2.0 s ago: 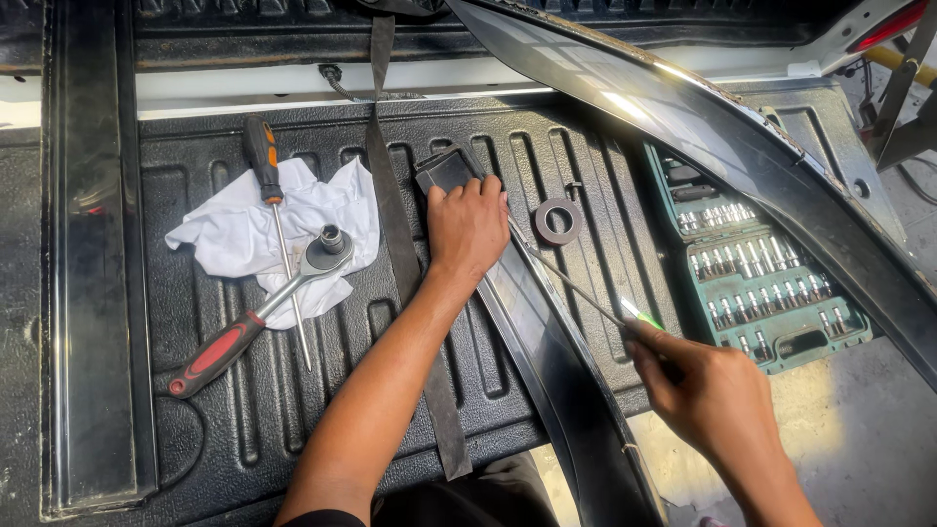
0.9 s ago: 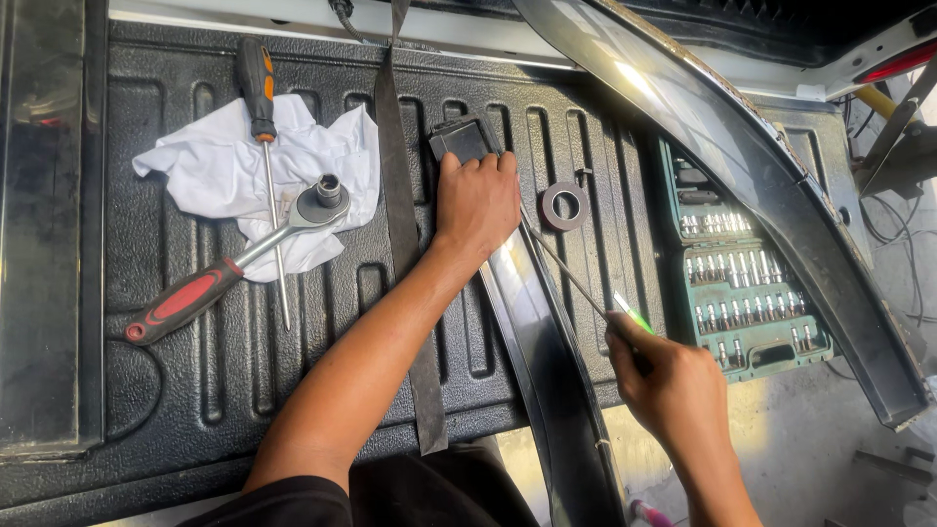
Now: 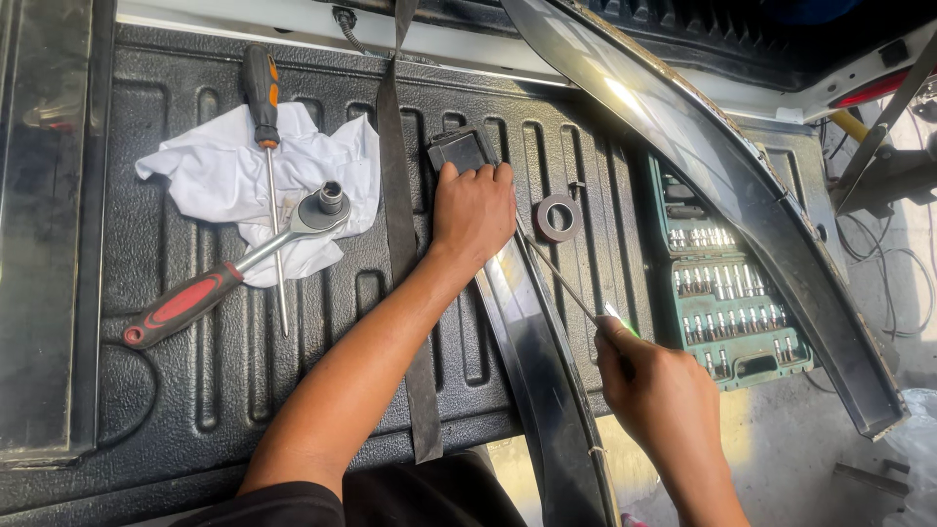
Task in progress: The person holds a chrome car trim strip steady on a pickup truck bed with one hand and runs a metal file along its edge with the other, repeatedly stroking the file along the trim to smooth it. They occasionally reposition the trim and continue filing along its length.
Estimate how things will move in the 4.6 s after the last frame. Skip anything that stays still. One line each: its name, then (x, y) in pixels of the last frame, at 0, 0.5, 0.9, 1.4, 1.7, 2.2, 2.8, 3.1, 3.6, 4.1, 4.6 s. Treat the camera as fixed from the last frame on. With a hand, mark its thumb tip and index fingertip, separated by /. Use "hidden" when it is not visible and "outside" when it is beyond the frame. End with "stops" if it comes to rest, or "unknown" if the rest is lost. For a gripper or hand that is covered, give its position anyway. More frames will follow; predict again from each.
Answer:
long thin metal file with dark handle: (578, 302) (577, 302) (578, 313) (581, 299) (579, 293) (579, 307) (584, 294) (584, 295) (590, 298) (595, 314) (594, 294)
right hand: (603, 343)/(604, 328) (600, 348)/(600, 325) (598, 348)/(600, 327) (605, 341)/(606, 320) (603, 340)/(602, 317) (608, 352)/(608, 329) (612, 341)/(615, 318) (609, 337)/(615, 315) (620, 337)/(623, 319) stops

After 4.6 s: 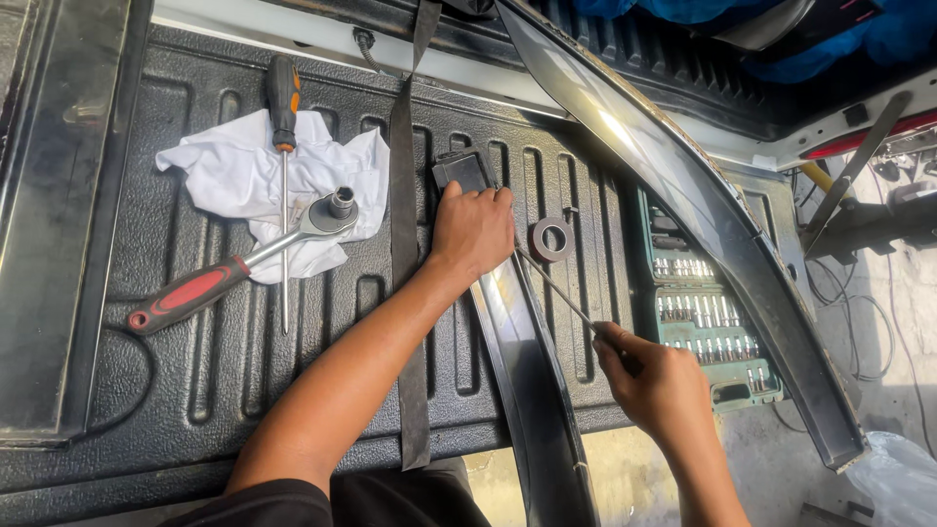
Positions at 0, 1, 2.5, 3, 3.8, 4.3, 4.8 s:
long thin metal file with dark handle: (581, 315) (608, 378) (565, 371) (560, 341) (564, 330) (567, 326) (568, 319)
dark window visor with chrome trim strip: (534, 385) (523, 384) (507, 403) (507, 401) (508, 395) (513, 390) (519, 387)
left hand: (509, 215)/(501, 214) (506, 205)/(495, 209) (505, 236)/(487, 230) (507, 235)/(496, 227) (506, 234)/(493, 226) stops
right hand: (606, 357)/(609, 337) (592, 421)/(611, 410) (569, 416)/(582, 394) (566, 369)/(570, 349) (572, 357)/(571, 331) (581, 357)/(582, 327) (589, 354)/(589, 330)

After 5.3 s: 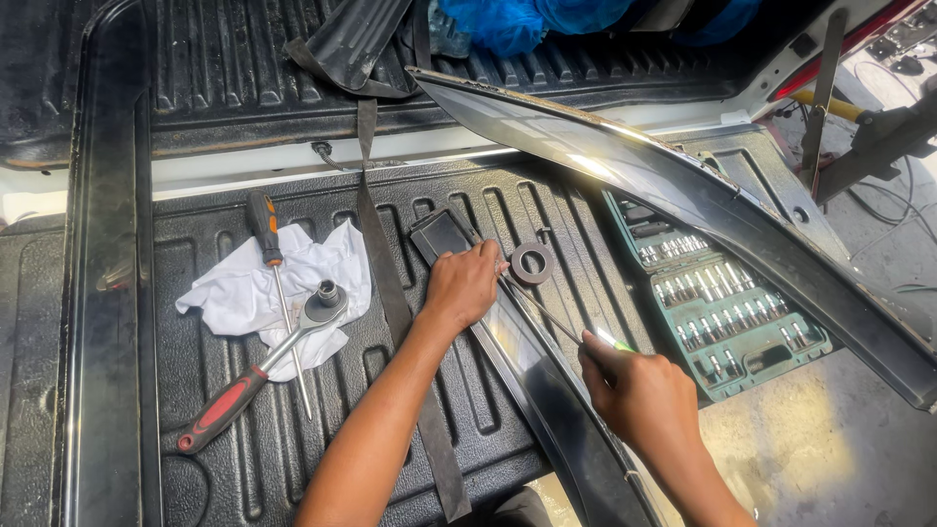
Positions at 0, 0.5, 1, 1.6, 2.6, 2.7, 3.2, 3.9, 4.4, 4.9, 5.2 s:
long thin metal file with dark handle: (571, 334) (590, 365) (574, 346) (583, 332) (590, 319) (594, 319) (591, 317) (598, 328) (588, 335) (583, 335) (617, 347)
dark window visor with chrome trim strip: (555, 407) (563, 418) (558, 416) (563, 411) (571, 408) (571, 407) stops
right hand: (589, 365)/(588, 343) (608, 398)/(610, 368) (593, 377)/(592, 351) (605, 360)/(607, 339) (622, 341)/(618, 323) (619, 337)/(615, 318) (622, 344)/(620, 323) (617, 347)/(616, 328) (603, 357)/(604, 335) (593, 357)/(592, 335) (631, 379)/(650, 347)

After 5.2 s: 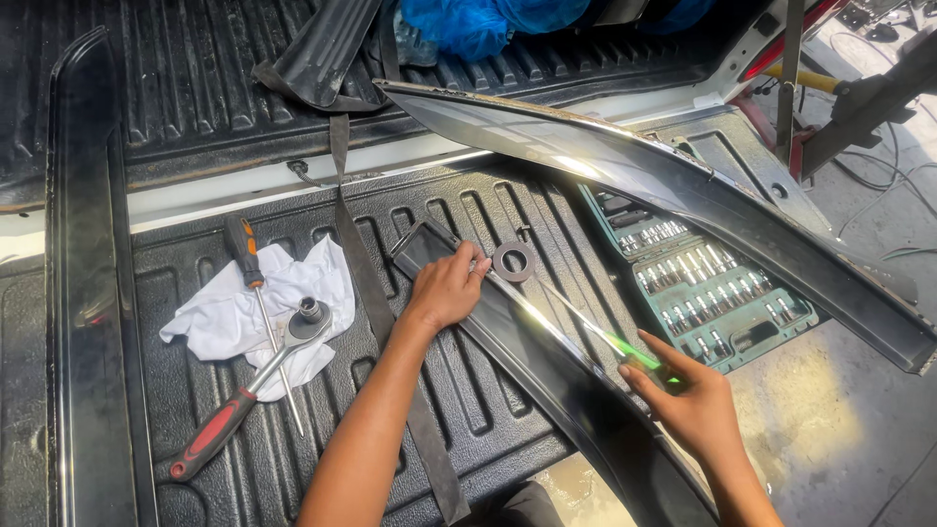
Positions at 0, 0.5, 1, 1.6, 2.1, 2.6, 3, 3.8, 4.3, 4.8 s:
long thin metal file with dark handle: (606, 338) (605, 378) (600, 420) (593, 440) (588, 453) (616, 438) (568, 386) (569, 372) (564, 367) (563, 365)
dark window visor with chrome trim strip: (567, 395) (565, 400) (552, 425) (545, 436) (539, 433) (538, 439) stops
left hand: (488, 262)/(479, 261) (481, 261)/(476, 260) (489, 295)/(489, 287) (493, 291)/(481, 284) (481, 286)/(471, 286) (484, 293)/(472, 293) (488, 292)/(481, 270) (484, 291)/(481, 269) (480, 290)/(476, 272) (477, 291)/(475, 277)
right hand: (622, 369)/(639, 335) (622, 426)/(646, 407) (614, 475)/(633, 459) (600, 488)/(625, 476) (599, 506)/(623, 489) (630, 484)/(647, 456) (581, 422)/(585, 391) (583, 394)/(582, 369) stops

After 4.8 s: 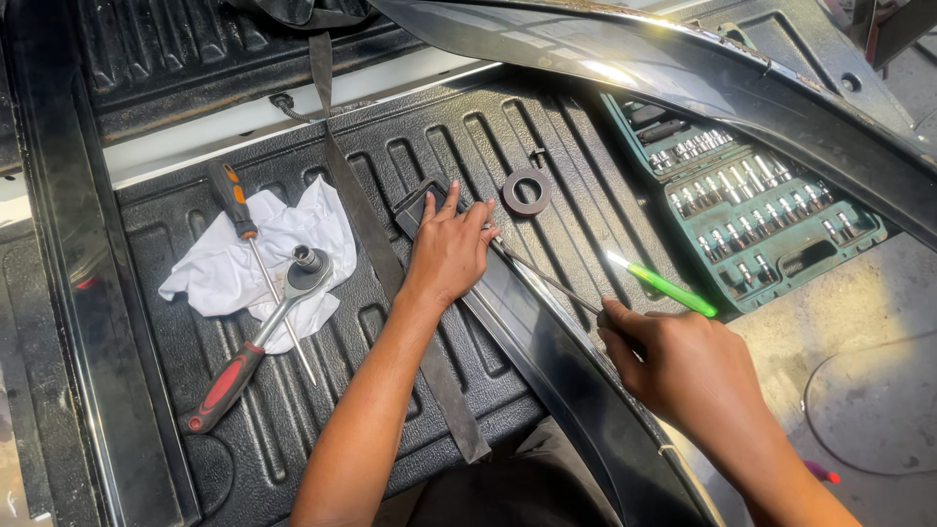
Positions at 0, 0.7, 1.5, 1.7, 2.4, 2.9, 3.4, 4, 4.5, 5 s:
dark window visor with chrome trim strip: (564, 382) (569, 376) (568, 375) (569, 374) (575, 374) (570, 374) (563, 372) (572, 367) stops

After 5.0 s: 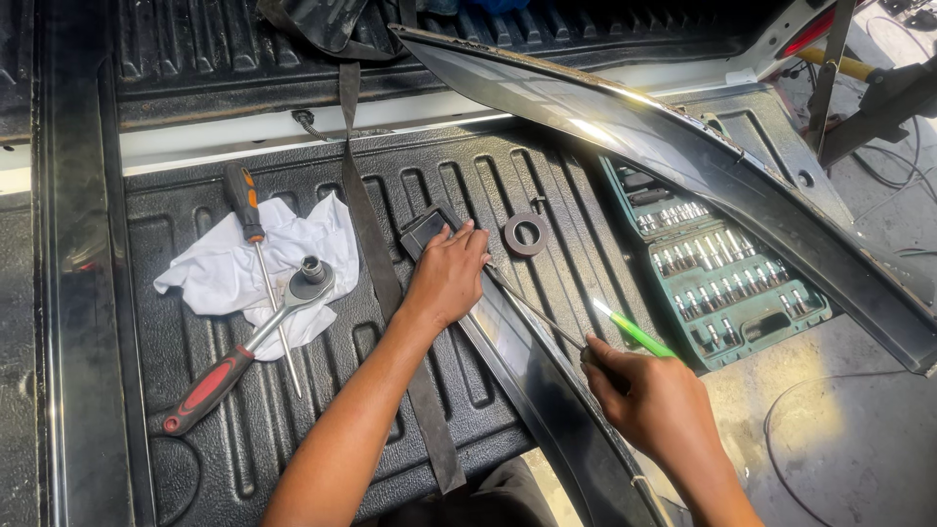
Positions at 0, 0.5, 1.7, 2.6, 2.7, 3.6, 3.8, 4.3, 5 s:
long thin metal file with dark handle: (567, 335) (561, 328) (563, 326) (560, 330) (562, 332) (587, 322) (574, 350) (570, 337) (583, 341)
left hand: (483, 253)/(482, 240) (484, 254)/(482, 238) (486, 255)/(484, 249) (490, 256)/(484, 254) (489, 256)/(483, 251) (491, 260)/(487, 256) stops
right hand: (585, 363)/(585, 340) (583, 358)/(583, 334) (586, 363)/(584, 338) (581, 367)/(584, 344) (583, 370)/(585, 345) (600, 355)/(603, 326) (599, 388)/(601, 358) (589, 383)/(592, 354) (607, 382)/(607, 352)

